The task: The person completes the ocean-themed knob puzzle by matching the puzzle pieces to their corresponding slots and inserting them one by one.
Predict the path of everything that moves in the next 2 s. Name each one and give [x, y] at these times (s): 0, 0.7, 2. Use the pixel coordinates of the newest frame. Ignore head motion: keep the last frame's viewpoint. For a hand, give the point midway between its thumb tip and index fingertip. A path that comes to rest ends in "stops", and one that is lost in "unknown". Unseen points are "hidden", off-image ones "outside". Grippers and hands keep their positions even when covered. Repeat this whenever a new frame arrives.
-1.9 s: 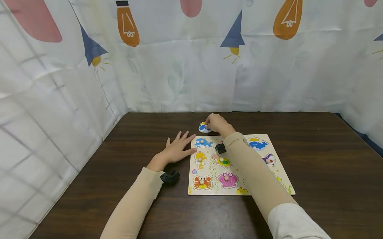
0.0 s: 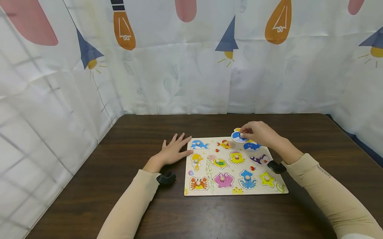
blue whale puzzle piece: [239, 135] [251, 145] hidden
right hand: [236, 136] [247, 146] unknown

